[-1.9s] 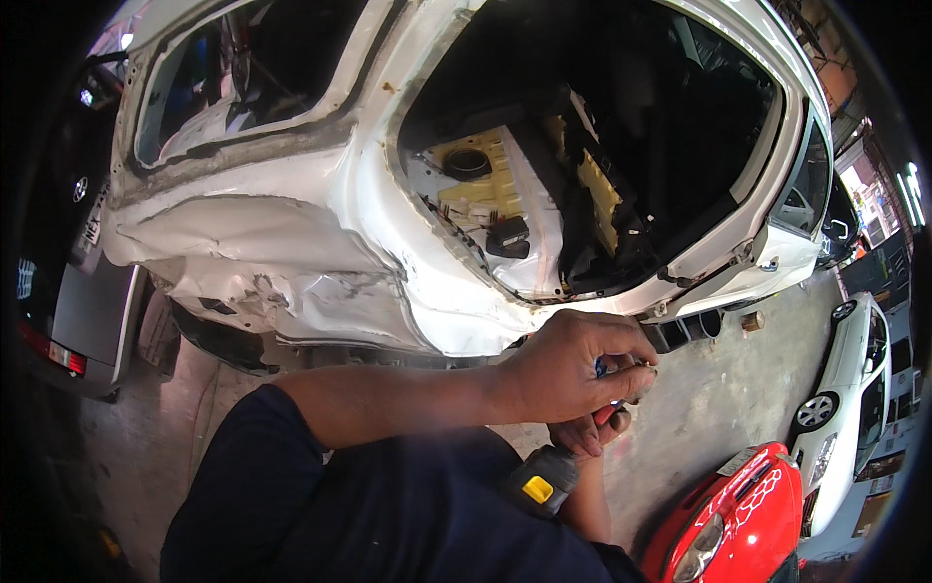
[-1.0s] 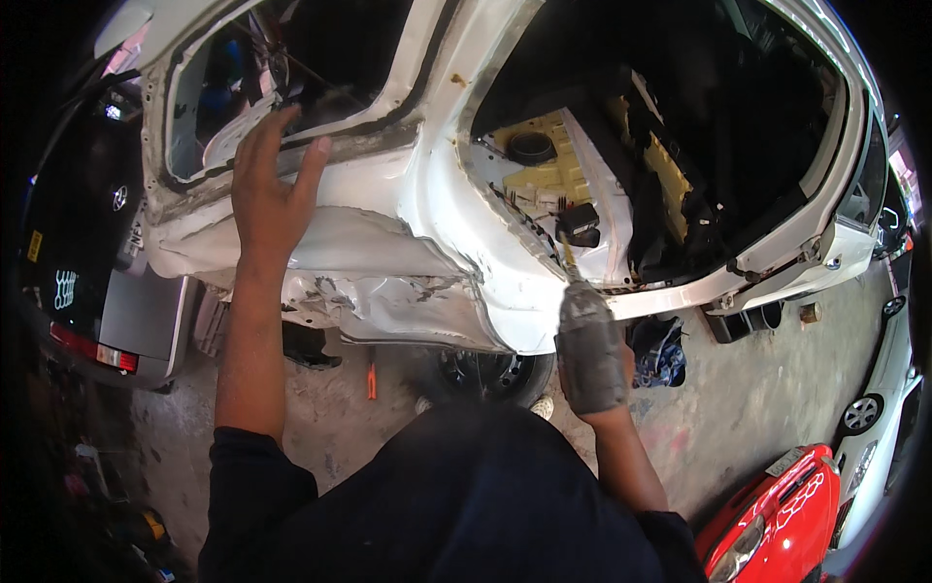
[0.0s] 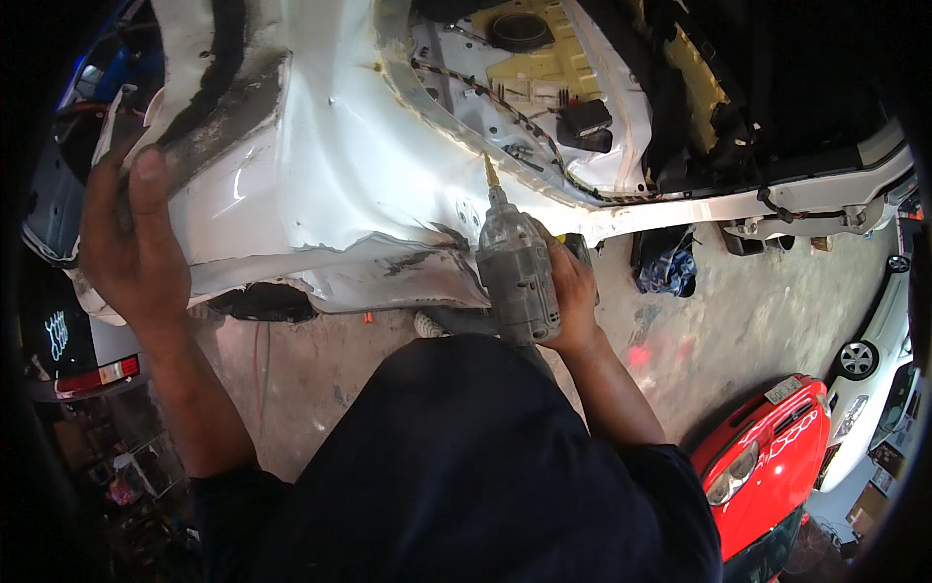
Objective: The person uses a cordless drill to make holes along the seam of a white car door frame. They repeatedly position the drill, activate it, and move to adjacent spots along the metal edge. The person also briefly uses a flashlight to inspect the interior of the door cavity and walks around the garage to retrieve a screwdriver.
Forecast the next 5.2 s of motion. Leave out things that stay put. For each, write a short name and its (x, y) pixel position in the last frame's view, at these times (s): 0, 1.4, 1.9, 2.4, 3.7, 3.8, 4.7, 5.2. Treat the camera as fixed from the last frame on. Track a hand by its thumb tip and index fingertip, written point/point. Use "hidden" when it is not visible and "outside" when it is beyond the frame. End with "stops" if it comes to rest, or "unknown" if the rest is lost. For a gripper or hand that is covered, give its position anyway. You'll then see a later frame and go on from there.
grey and black cordless drill: (518, 273) (499, 273) (501, 273) (494, 277) (488, 277) (495, 272) (529, 299) (514, 284)
left hand: (150, 154)/(140, 130) (476, 374)/(397, 271) (533, 319)/(535, 276) (522, 328)/(531, 294) (510, 331)/(517, 298) (520, 320)/(525, 283) (494, 343)/(527, 285) (510, 347)/(522, 246)
right hand: (500, 296)/(533, 212) (501, 286)/(519, 210) (516, 290)/(519, 211) (511, 297)/(512, 223) (504, 303)/(514, 225) (511, 290)/(520, 213) (509, 314)/(528, 242) (498, 303)/(515, 215)

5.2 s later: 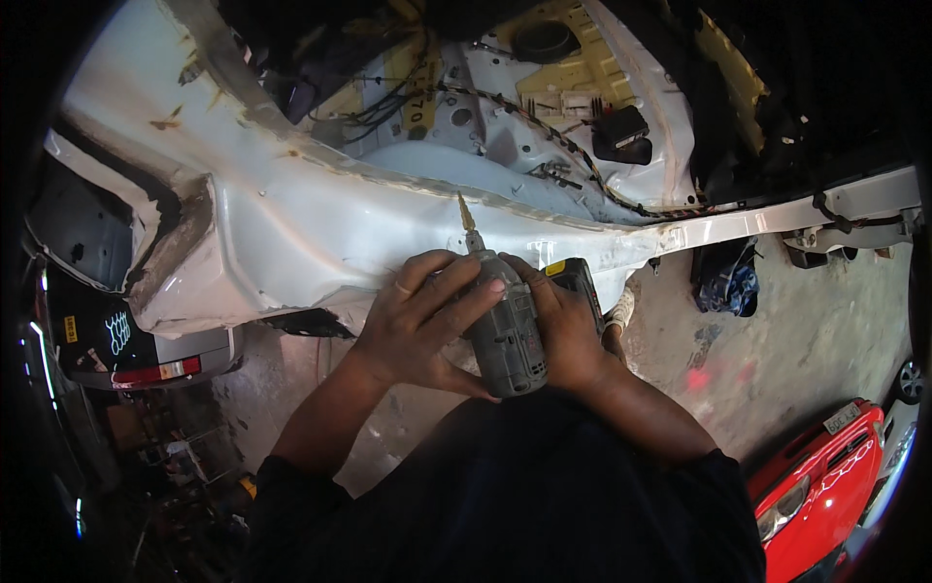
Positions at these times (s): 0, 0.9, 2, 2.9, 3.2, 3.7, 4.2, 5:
grey and black cordless drill: (507, 324) (505, 328) (496, 330) (508, 316) (489, 323) (480, 328) stops
left hand: (502, 387)/(500, 289) (505, 390)/(500, 287) (515, 381)/(527, 338) (404, 443)/(362, 355) unknown
right hand: (501, 340)/(511, 250) (509, 329)/(509, 251) (499, 338)/(504, 278) (493, 326)/(526, 243) (483, 327)/(498, 254) (488, 328)/(484, 260) stops

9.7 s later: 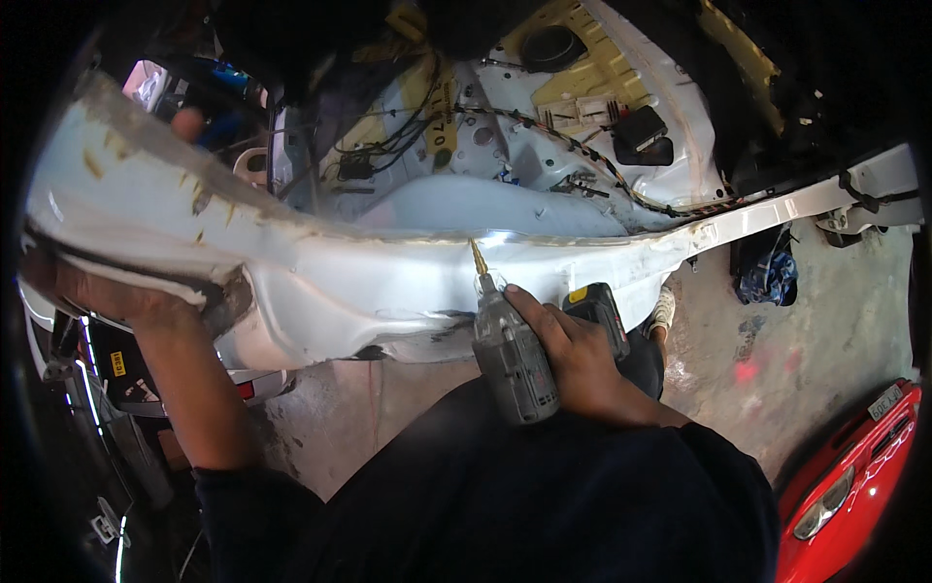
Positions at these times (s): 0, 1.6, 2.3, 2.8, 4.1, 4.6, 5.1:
grey and black cordless drill: (515, 357) (528, 382) (485, 377) (456, 371) (456, 359) (451, 370) (430, 370)
right hand: (529, 355)/(513, 284) (533, 372)/(526, 302) (492, 377)/(476, 292) (465, 377)/(443, 288) (470, 362)/(438, 276) (462, 372)/(432, 279) (442, 372)/(400, 274)

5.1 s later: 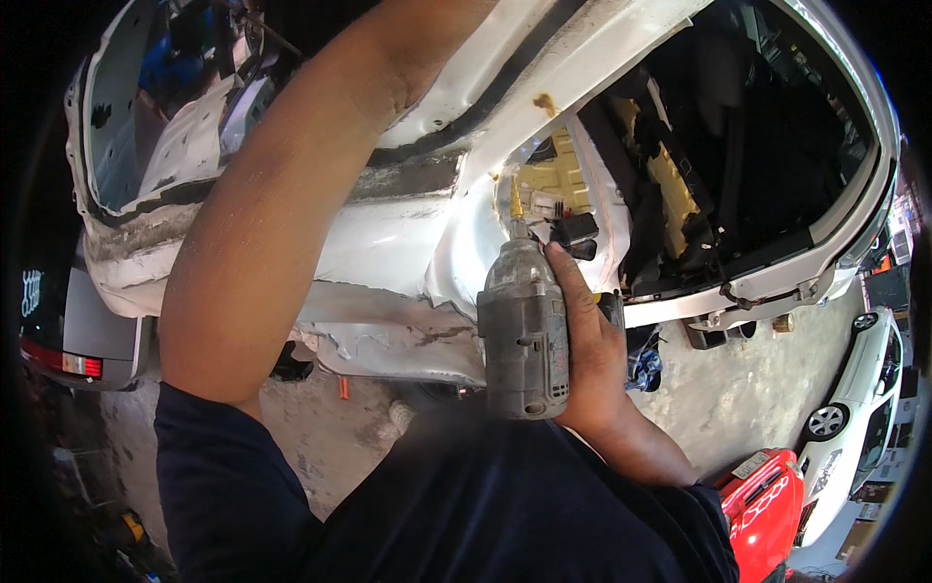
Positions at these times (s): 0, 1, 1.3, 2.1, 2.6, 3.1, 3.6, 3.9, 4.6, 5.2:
grey and black cordless drill: (524, 329) (517, 348) (484, 357) (488, 347) (503, 329) (534, 324) (537, 315) (527, 313) (531, 307) (590, 398)
left hand: outside outside/(585, 27) (626, 55)/(545, 19) (434, 382)/(476, 206) (434, 421)/(465, 246) (444, 390)/(460, 239) (444, 393)/(452, 242) (446, 396)/(455, 240) (445, 397)/(455, 241) (437, 286)/(411, 123)
right hand: (509, 343)/(564, 237) (492, 310)/(559, 248) (471, 317)/(560, 244) (430, 335)/(538, 244) (450, 336)/(535, 247) (473, 327)/(540, 252) (464, 338)/(535, 261) (469, 329)/(544, 255) (473, 340)/(546, 249) (549, 403)/(604, 355)

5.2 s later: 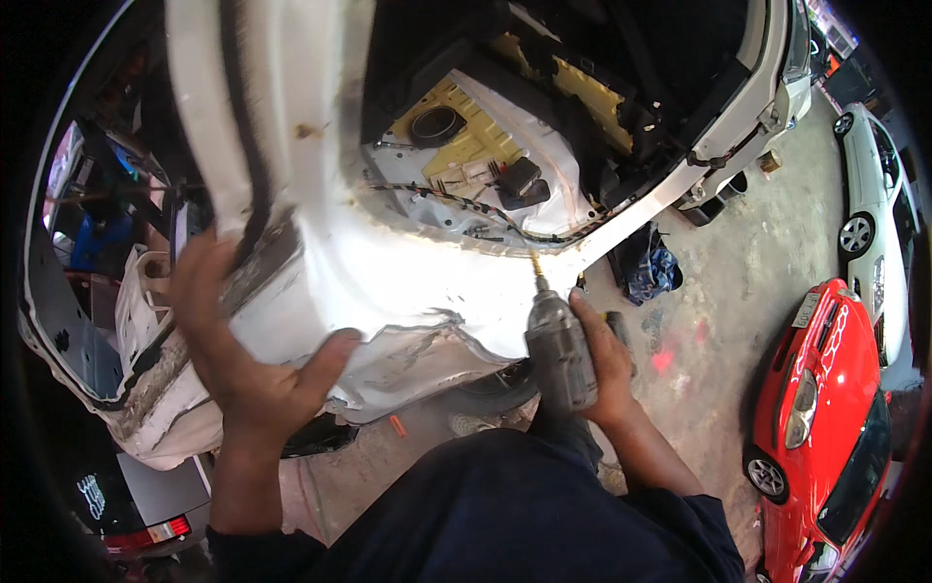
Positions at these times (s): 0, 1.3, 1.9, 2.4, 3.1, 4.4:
grey and black cordless drill: (562, 353) (520, 153) (533, 154) stops
spare gold drill bit: hidden hidden hidden (494, 161) (521, 162) hidden
left hand: (348, 329)/(229, 228) (214, 421)/(135, 438) (218, 409)/(139, 430) (223, 375)/(132, 381) (228, 338)/(142, 346) (231, 366)/(126, 387)
right hand: (549, 365)/(576, 294) (507, 175)/(506, 172) (473, 201)/(468, 198) (495, 147)/(478, 148) (516, 144)/(499, 145) (514, 211)/(508, 210)

